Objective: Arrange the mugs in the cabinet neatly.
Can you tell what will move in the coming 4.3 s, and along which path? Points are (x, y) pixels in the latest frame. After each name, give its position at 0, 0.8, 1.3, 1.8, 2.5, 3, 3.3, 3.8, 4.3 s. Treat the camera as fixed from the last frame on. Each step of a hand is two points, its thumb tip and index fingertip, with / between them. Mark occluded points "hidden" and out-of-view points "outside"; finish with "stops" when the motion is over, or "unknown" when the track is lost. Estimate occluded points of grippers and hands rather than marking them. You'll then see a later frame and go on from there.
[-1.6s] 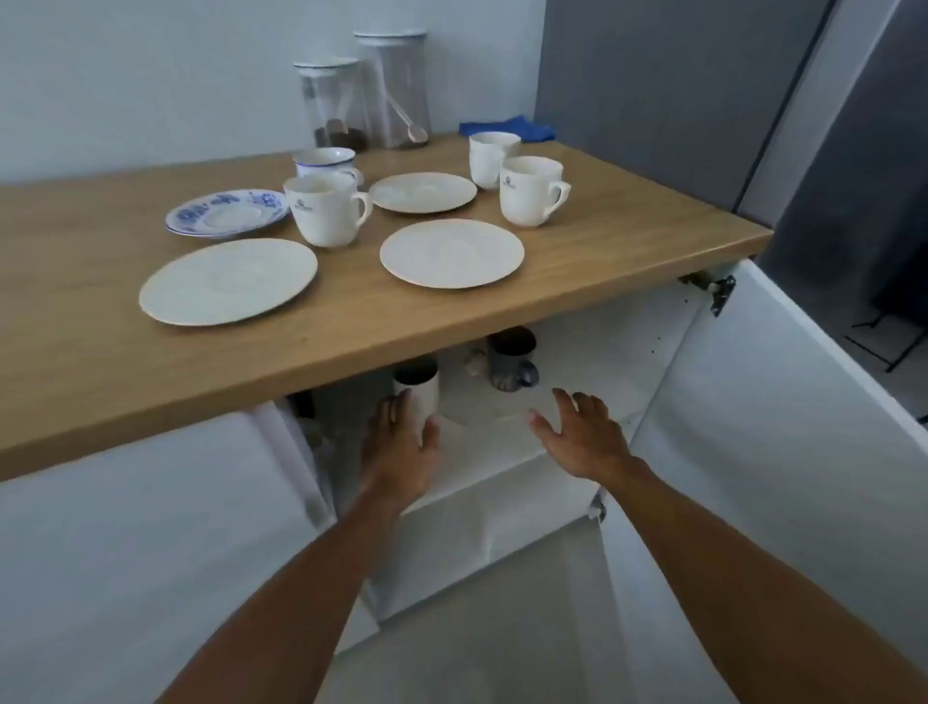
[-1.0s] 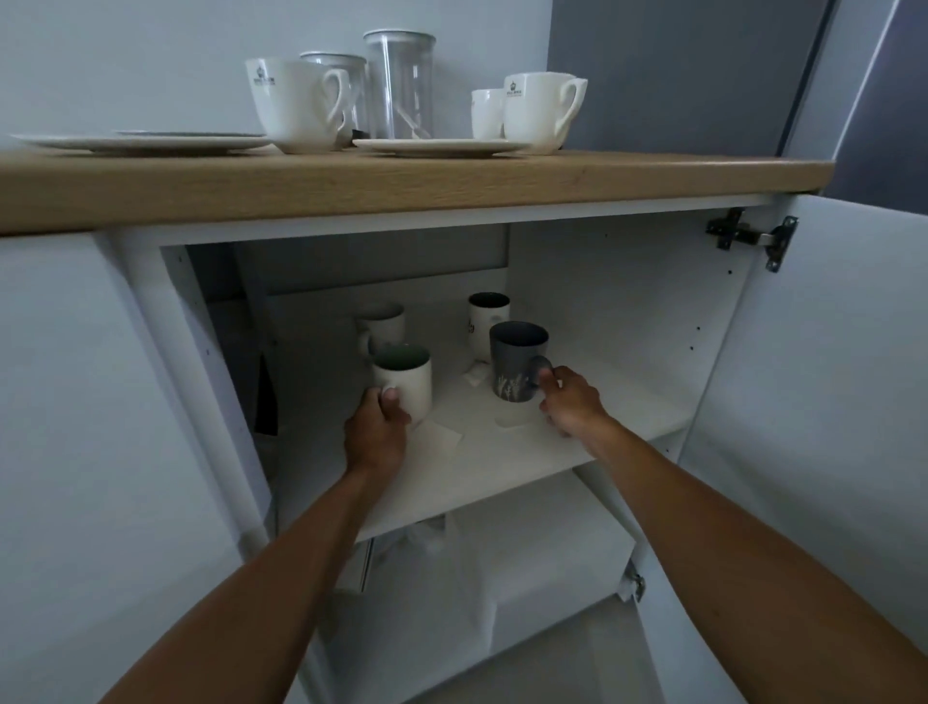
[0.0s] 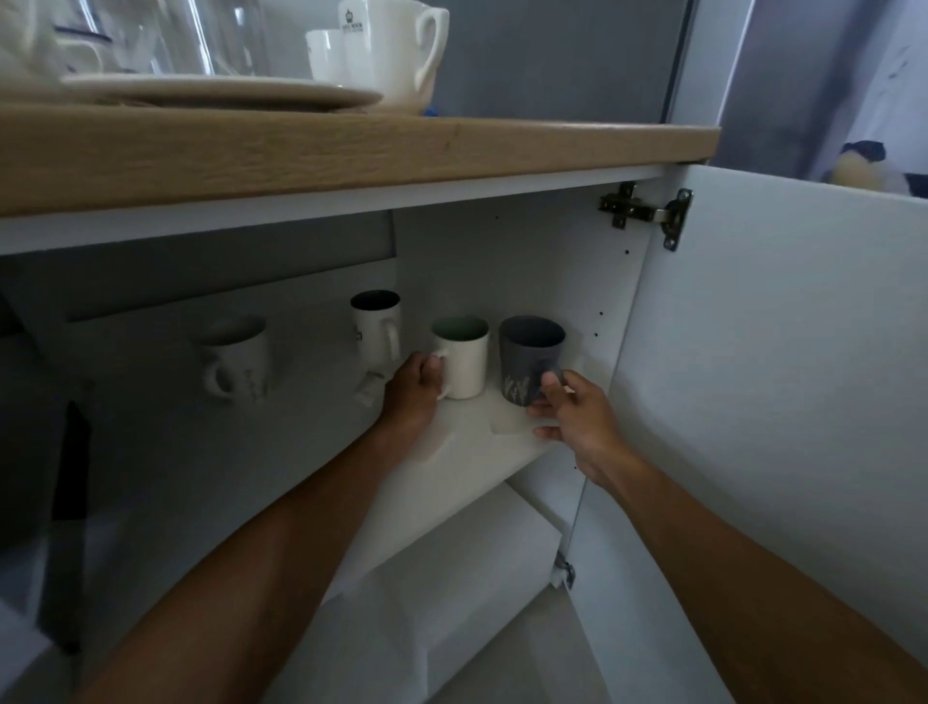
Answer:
white mug with green interior: (460, 357) (478, 334) stops
white mug with dark interior: (377, 325) (377, 325) (377, 325) (377, 325) (376, 322) (387, 323) (425, 318) (443, 311) (450, 306)
white mug with lettering: (236, 359) (236, 359) (236, 359) (236, 359) (236, 359) (259, 351) (315, 333) (383, 308) (410, 300)
left hand: (431, 356)/(436, 381) (453, 337)/(457, 359) (452, 342)/(464, 344) (381, 370)/(384, 357) (207, 376)/(170, 370) (239, 360)/(239, 371) (290, 340)/(296, 355) (358, 309)/(363, 328) (388, 303)/(395, 311)
right hand: (546, 373)/(535, 382) (547, 365)/(540, 377) (540, 363)/(539, 385) (476, 381)/(492, 366) (383, 336)/(396, 339) (398, 358)/(392, 353) (412, 347)/(414, 350) (420, 344)/(432, 344) (418, 340)/(456, 336)

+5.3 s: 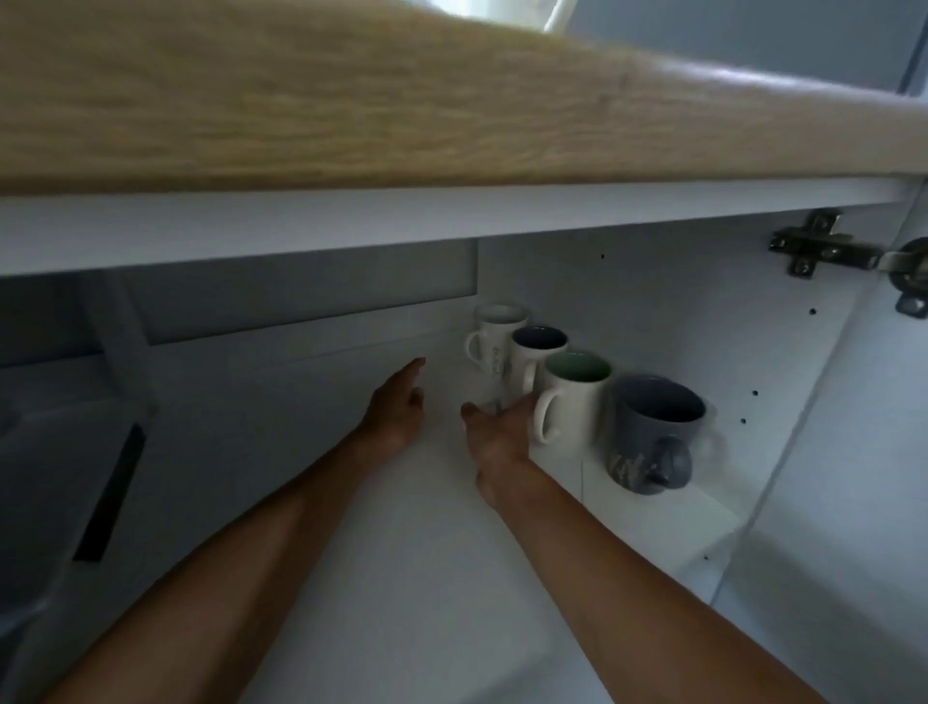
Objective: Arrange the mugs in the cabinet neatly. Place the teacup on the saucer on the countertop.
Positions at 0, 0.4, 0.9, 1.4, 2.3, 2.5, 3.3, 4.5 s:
white teacup with logo: (502, 40) (502, 40) (502, 40) (502, 40) (502, 40) (497, 26) outside hidden
left hand: (416, 391)/(418, 360) (363, 502)/(339, 448) outside/(272, 676) unknown
right hand: (461, 404)/(532, 390) (430, 503)/(480, 415) outside/(555, 601) unknown

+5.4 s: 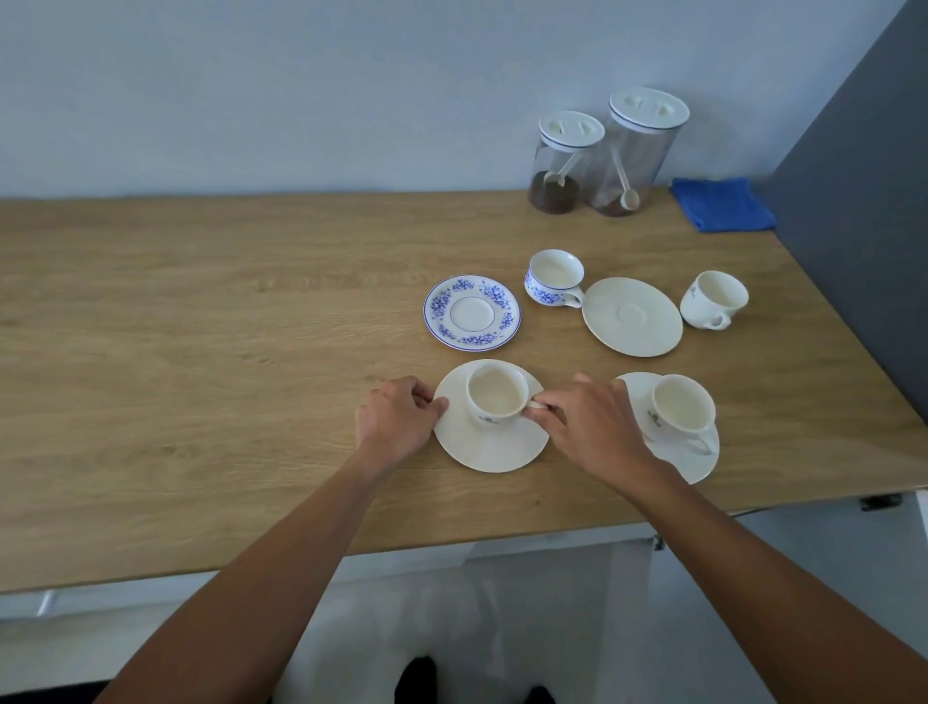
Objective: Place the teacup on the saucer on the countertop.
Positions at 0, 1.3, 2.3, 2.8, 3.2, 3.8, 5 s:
blue floral teacup: (554, 277) (547, 270) (477, 300) stops
small white teacup: (713, 300) (713, 300) (713, 300) (713, 300) (713, 300) (713, 300) (642, 299)
left hand: (445, 398)/(432, 398) (437, 315)/(431, 295) (437, 316)/(434, 303) (430, 275)/(430, 264) (596, 277)/(585, 268) (598, 318)/(587, 288) (593, 306)/(573, 278)
right hand: (528, 403)/(546, 424) (567, 284)/(559, 293) (498, 315)/(491, 327) (553, 282)/(564, 291) (734, 288)/(742, 294) (722, 310)/(718, 323) (667, 302)/(678, 312)

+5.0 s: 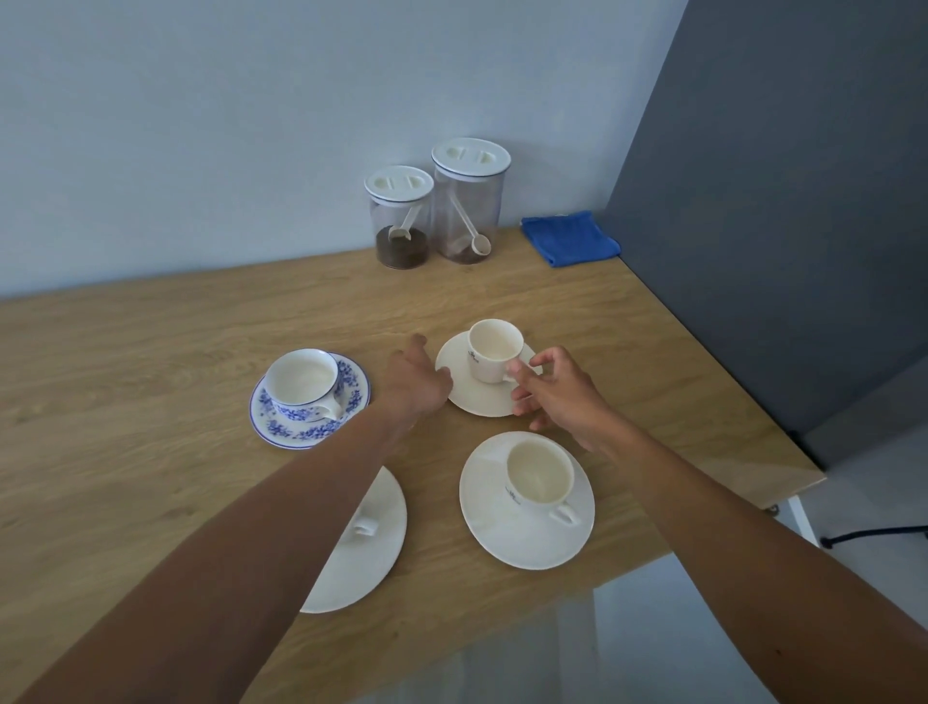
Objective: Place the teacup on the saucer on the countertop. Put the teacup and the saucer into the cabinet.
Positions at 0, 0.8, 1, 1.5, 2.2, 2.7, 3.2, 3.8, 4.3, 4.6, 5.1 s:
white teacup with logo: (539, 479) (539, 479) (538, 477) (538, 464) (604, 608) outside (566, 650) (516, 493) (496, 434) (492, 413) (492, 390)
white saucer: (526, 501) (526, 501) (530, 499) (530, 492) (583, 628) outside (560, 667) (513, 509) (494, 449) (490, 430) (489, 405)
left hand: (445, 367)/(422, 339) (501, 515)/(479, 454) (504, 519)/(473, 458) (503, 504)/(468, 438) (551, 654)/(504, 545) outside (541, 676)/(522, 614) (503, 515)/(487, 479) (485, 455)/(471, 425) (486, 440)/(463, 404) (487, 424)/(466, 390)
right hand: (510, 356)/(529, 361) (569, 495)/(574, 454) (556, 507)/(564, 454) (556, 497)/(574, 438) (628, 633)/(640, 561) outside (584, 662)/(594, 616) (526, 507)/(544, 487) (501, 459)/(521, 425) (496, 437)/(516, 404) (497, 409)/(516, 388)

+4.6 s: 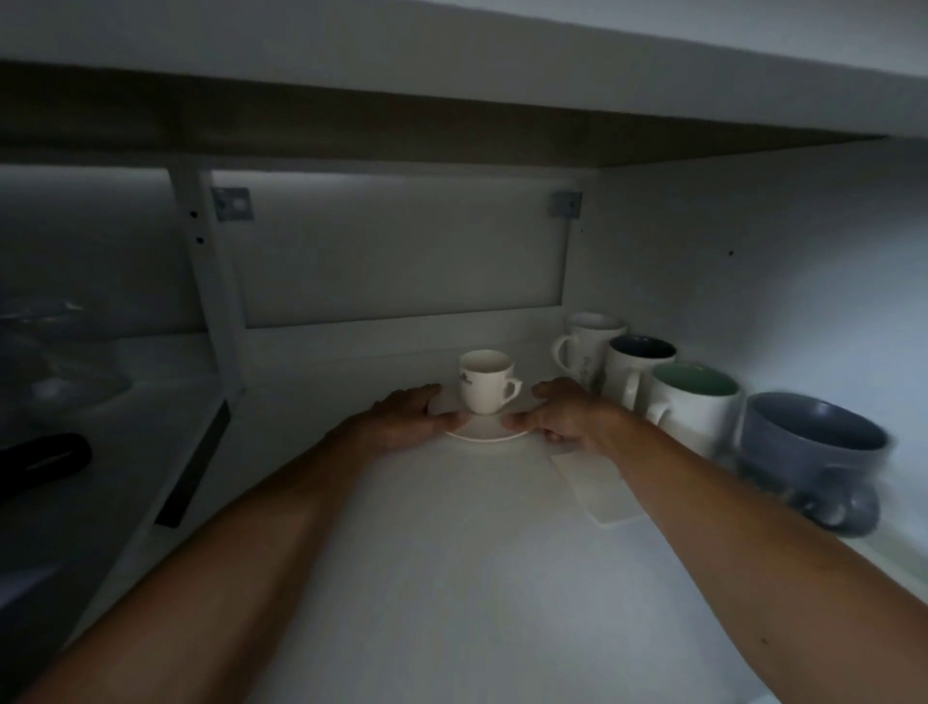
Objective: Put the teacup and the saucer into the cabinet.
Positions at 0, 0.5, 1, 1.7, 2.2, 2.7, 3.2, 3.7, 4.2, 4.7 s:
white teacup with logo: (486, 380) (488, 363) stops
white saucer: (486, 418) (487, 393) (485, 388) stops
left hand: (472, 412)/(441, 385) (480, 404)/(450, 377) (477, 397)/(442, 376) (476, 485)/(428, 420) unknown
right hand: (495, 420)/(530, 388) (499, 395)/(531, 380) (506, 389)/(530, 402) (515, 509)/(542, 420) unknown

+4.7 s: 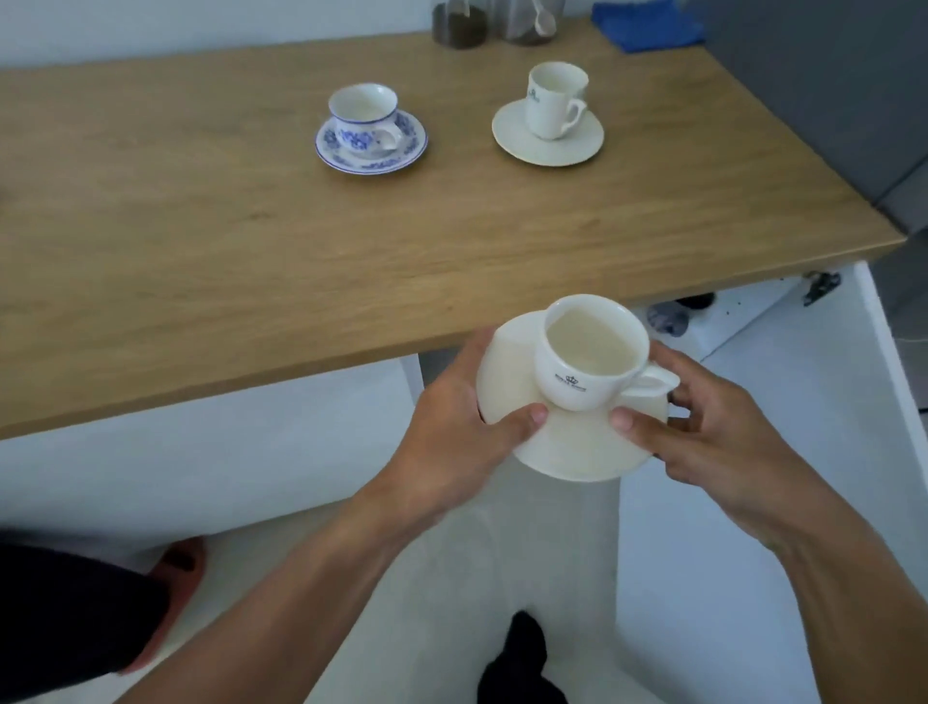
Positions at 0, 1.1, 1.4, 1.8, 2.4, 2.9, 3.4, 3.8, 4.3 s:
white teacup with logo: (592, 353) (540, 330) (518, 292) (504, 259) (474, 236) (472, 231) (476, 240) (476, 240) hidden
white saucer: (571, 399) (538, 352) (517, 312) (503, 279) (474, 256) (472, 251) (477, 254) (477, 254) hidden
left hand: (543, 410)/(532, 331) (530, 356)/(502, 324) (511, 316)/(482, 293) (495, 280)/(467, 259) (468, 257)/(440, 237) (465, 249)/(439, 234) (476, 275)/(458, 256) (502, 331)/(490, 296) (555, 457)/(560, 401)
right hand: (616, 416)/(627, 332) (556, 355)/(567, 328) (533, 312)/(545, 292) (514, 277)/(529, 260) (488, 252)/(503, 238) (491, 244)/(505, 227) (496, 306)/(505, 273) (527, 365)/(542, 314) (571, 447)/(595, 375)

